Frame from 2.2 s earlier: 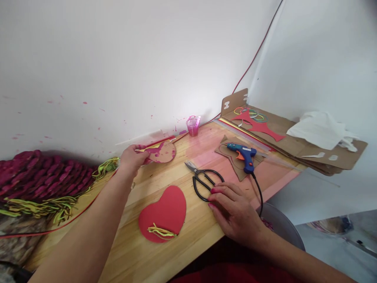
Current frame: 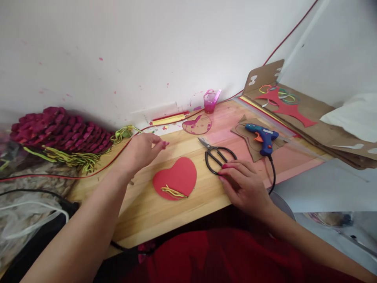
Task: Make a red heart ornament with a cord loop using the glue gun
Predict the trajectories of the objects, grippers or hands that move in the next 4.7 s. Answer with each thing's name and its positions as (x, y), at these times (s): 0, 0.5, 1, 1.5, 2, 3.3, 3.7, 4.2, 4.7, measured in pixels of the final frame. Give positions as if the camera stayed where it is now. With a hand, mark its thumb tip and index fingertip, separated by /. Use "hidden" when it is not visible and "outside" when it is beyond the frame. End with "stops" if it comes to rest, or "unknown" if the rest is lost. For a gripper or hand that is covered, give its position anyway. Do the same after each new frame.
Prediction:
red heart ornament with loop and tassel: (176, 180) (179, 177) (172, 170) (171, 176) (171, 176) (170, 179) (171, 222) (160, 213) (148, 206)
black scissors: (216, 155) (216, 155) (216, 155) (214, 155) (223, 138) (204, 132) stops
left hand: (165, 145)/(165, 145) (175, 197)/(173, 194) (164, 190)/(169, 190) (173, 212)/(176, 209) (173, 210)/(178, 206) (167, 196)/(148, 174) (163, 225)/(166, 220) (149, 222)/(150, 207) (139, 215)/(136, 199)
right hand: (224, 178)/(219, 175) (223, 177)/(220, 175) (222, 177)/(220, 174) (221, 163)/(223, 151) (226, 146)/(227, 133) (180, 182)/(184, 159) (185, 226)/(187, 217) (177, 196)/(162, 200) (180, 194)/(169, 172)

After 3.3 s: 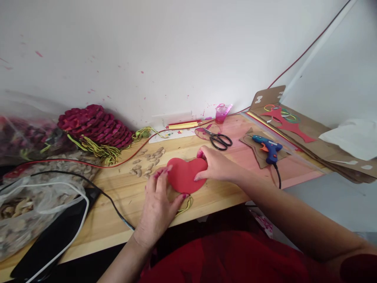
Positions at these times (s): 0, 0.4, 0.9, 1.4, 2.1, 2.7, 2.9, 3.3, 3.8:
red heart ornament with loop and tassel: (187, 175) (192, 208) (178, 203) (167, 197) (190, 171) (190, 168) (189, 168) (191, 165) (194, 166)
left hand: (183, 191)/(170, 168) (183, 211)/(186, 207) (169, 209)/(168, 198) (160, 202)/(155, 190) (184, 177)/(172, 157) (200, 178)/(202, 168) (204, 179)/(202, 172) (203, 178)/(205, 170) (195, 171)/(197, 165)
right hand: (195, 180)/(199, 160) (204, 211)/(206, 204) (199, 186)/(181, 191) (196, 188)/(185, 169) (196, 156)/(195, 158) (194, 154)/(190, 153) (186, 150)/(184, 150) (184, 143)/(184, 140) (200, 147)/(199, 150)

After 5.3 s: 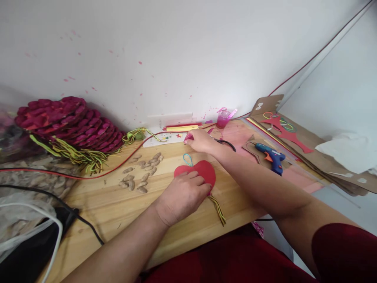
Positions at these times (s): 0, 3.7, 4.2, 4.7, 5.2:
left hand: (207, 190)/(207, 191) (195, 176)/(200, 175) (196, 174)/(193, 179) stops

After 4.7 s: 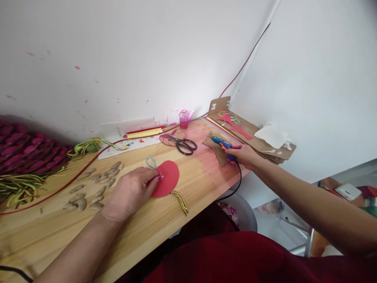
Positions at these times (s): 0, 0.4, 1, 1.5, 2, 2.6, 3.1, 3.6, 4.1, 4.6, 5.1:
red heart ornament with loop and tassel: (161, 179) (161, 179) (161, 179) (161, 179) (160, 179) (159, 176) (159, 177) (161, 177) (163, 184) (151, 165) (154, 165)
blue hot glue gun: (227, 147) (217, 143) (196, 157) (191, 159) (176, 146) (169, 144) (162, 140) (172, 138) (174, 136) (177, 136) (178, 136)
left hand: (157, 177)/(159, 181) (157, 177)/(160, 180) (159, 178)/(161, 182) (162, 183)/(162, 189) (162, 192)/(162, 193) (162, 198)/(169, 191) (162, 198)/(172, 186) (158, 185)/(149, 169) (154, 185)/(146, 175) (144, 166)/(138, 163) (145, 169)/(153, 159)
right hand: (222, 151)/(228, 152) (208, 155)/(213, 154) (191, 170)/(190, 165) (182, 171)/(183, 170) (177, 156)/(176, 159) (167, 156)/(172, 156) (159, 152)/(162, 154) (167, 146)/(168, 147) (168, 143)/(167, 141) (168, 145)/(168, 144) (165, 149)/(168, 149)

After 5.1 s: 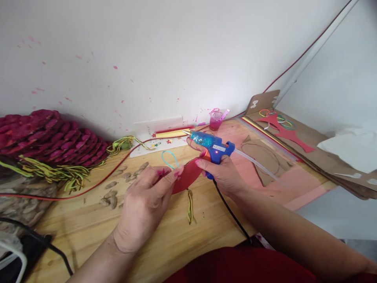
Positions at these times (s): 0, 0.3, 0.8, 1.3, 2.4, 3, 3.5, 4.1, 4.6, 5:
red heart ornament with loop and tassel: (181, 177) (180, 178) (181, 182) (183, 190) (189, 196) (189, 191) stops
blue hot glue gun: (214, 147) (215, 147) (215, 147) (216, 145) (200, 157) (203, 156) (203, 155) (202, 152) (210, 148) (211, 145)
left hand: (171, 180)/(181, 170) (172, 179)/(180, 174) (172, 177)/(178, 176) (175, 177)/(175, 157) (192, 212)/(195, 184) (188, 203)/(193, 183) (186, 202)/(191, 181) (127, 163)/(135, 164) (130, 169)/(135, 172) (171, 178)/(173, 179)
right hand: (195, 159)/(198, 157) (195, 159)/(196, 152) (195, 159)/(201, 159) (199, 155)/(198, 148) (187, 170)/(192, 172) (189, 168)/(196, 171) (190, 166)/(197, 169) (190, 163)/(195, 167) (196, 156)/(199, 156) (198, 153)/(200, 152)

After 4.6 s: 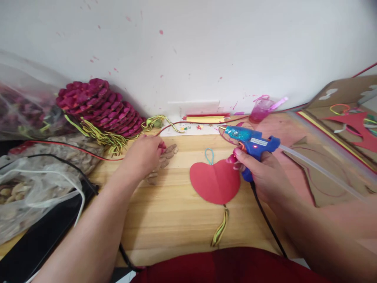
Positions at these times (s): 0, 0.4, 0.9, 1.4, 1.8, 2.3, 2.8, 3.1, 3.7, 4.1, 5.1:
small tan nut shell: hidden (205, 166) (220, 167) (218, 167) (219, 167) (219, 166) (217, 167) (217, 167) (219, 166) (220, 166) (220, 170)
left hand: (160, 148)/(163, 152) (198, 166)/(199, 167) (213, 167)/(212, 168) (208, 168)/(212, 166) (213, 168)/(213, 168) (213, 167)/(213, 169) (210, 154)/(208, 164) (208, 157)/(211, 157) (214, 166)/(215, 166) (214, 167)/(214, 169) (214, 170)/(214, 173)
right hand: (233, 150)/(235, 150) (236, 146)/(237, 146) (235, 149)/(235, 152) (236, 150)/(237, 151) (235, 150)/(237, 150) (233, 152)/(236, 152) (234, 151)/(234, 154) (235, 150)/(234, 153) (235, 149)/(236, 152) (233, 149)/(233, 151) (240, 144)/(236, 148)

